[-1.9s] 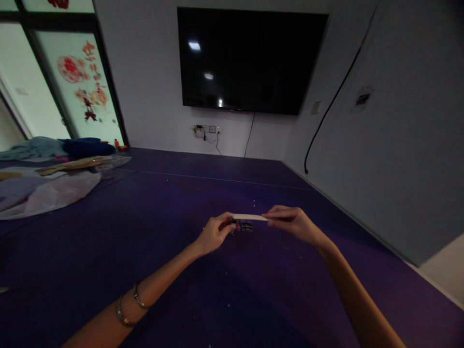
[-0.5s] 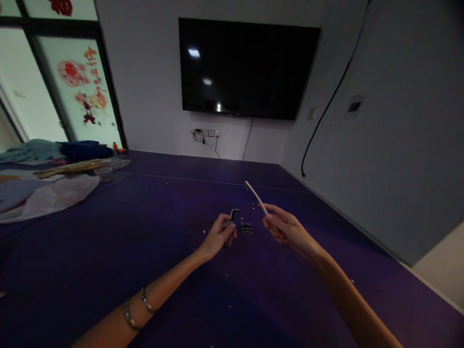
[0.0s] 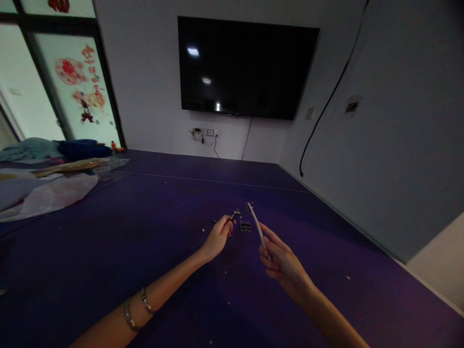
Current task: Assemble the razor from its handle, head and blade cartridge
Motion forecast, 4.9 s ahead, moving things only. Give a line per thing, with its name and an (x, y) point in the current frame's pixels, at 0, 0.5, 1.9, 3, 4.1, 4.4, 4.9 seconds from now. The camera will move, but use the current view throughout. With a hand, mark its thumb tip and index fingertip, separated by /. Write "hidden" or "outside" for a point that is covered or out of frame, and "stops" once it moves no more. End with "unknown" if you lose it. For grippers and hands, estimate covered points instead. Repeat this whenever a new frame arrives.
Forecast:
white toothbrush: (259, 229) (251, 238) (251, 234) (250, 234) (244, 244) (246, 240) (246, 244)
right hand: (263, 240)/(257, 227) (256, 247)/(251, 234) (253, 248)/(250, 234) (252, 248)/(249, 234) (248, 252)/(245, 239) stops

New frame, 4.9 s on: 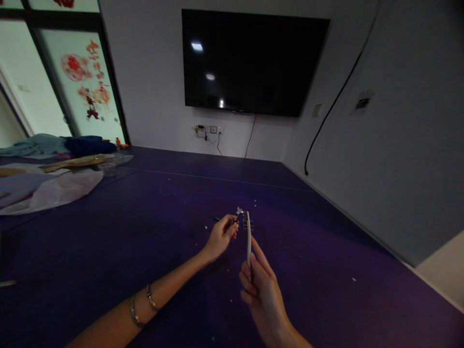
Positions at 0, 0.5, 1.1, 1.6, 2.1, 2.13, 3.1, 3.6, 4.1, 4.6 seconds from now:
black and grey razor handle: (234, 220) (236, 223) (232, 218) (232, 219) (235, 221) (235, 221) (237, 233) (239, 235) (235, 216) (234, 211)
white toothbrush: (249, 243) (252, 240) (265, 221) (262, 217) (257, 227) (257, 227) (258, 225) (257, 229) (269, 216) (260, 213)
left hand: (238, 224)/(239, 224) (239, 226)/(240, 225) (236, 220)/(238, 219) (236, 220)/(239, 220) (239, 221)/(243, 227) (238, 221)/(242, 226) (242, 228)/(245, 232) (243, 228)/(245, 234) (238, 217)/(241, 220) (236, 217)/(242, 210)
right hand: (253, 252)/(249, 238) (254, 250)/(252, 236) (267, 234)/(262, 222) (268, 223)/(263, 232) (263, 232)/(259, 239) (263, 232)/(260, 238) (264, 232)/(258, 238) (263, 234)/(258, 240) (275, 221)/(268, 219) (270, 217)/(262, 214)

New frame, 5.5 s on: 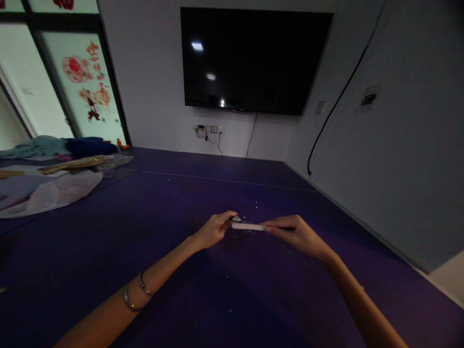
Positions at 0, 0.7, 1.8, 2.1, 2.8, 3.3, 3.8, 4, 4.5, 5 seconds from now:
black and grey razor handle: (233, 219) (232, 219) (232, 221) (233, 226) (233, 225) (233, 223) (234, 226) (233, 228) (228, 225) (231, 232)
white toothbrush: (257, 227) (261, 224) (249, 233) (243, 238) (247, 233) (245, 240) (245, 236) (245, 239) (257, 200) (251, 215)
left hand: (235, 223)/(242, 221) (233, 220)/(240, 220) (236, 220)/(239, 220) (238, 222)/(240, 223) (238, 222)/(239, 223) (238, 221)/(239, 223) (238, 224)/(239, 226) (238, 224)/(238, 227) (232, 218)/(233, 221) (236, 226)/(238, 229)
right hand: (268, 229)/(259, 225) (272, 228)/(264, 226) (249, 250)/(242, 249) (246, 252)/(240, 251) (248, 248)/(244, 248) (247, 254)/(242, 254) (243, 255)/(239, 255) (245, 254)/(241, 254) (261, 211)/(256, 211) (255, 216)/(255, 220)

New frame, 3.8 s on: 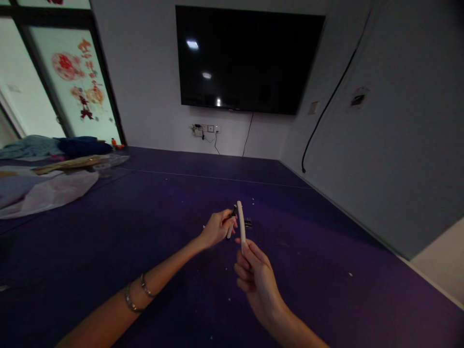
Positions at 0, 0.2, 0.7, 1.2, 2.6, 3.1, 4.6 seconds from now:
black and grey razor handle: (232, 221) (231, 223) (226, 221) (229, 227) (231, 234) (231, 234) (223, 215)
white toothbrush: (242, 229) (242, 232) (253, 195) (248, 210) (246, 212) (250, 211) (253, 215)
left hand: (235, 219)/(236, 221) (236, 219)/(236, 222) (230, 213)/(231, 217) (233, 221)/(235, 224) (234, 228)/(236, 230) (234, 229)/(236, 231) (229, 209)/(229, 211)
right hand: (241, 247)/(237, 247) (243, 245)/(239, 247) (257, 206)/(253, 207) (252, 212)/(252, 216) (250, 212)/(250, 216) (251, 212)/(251, 216) (253, 214)/(252, 219)

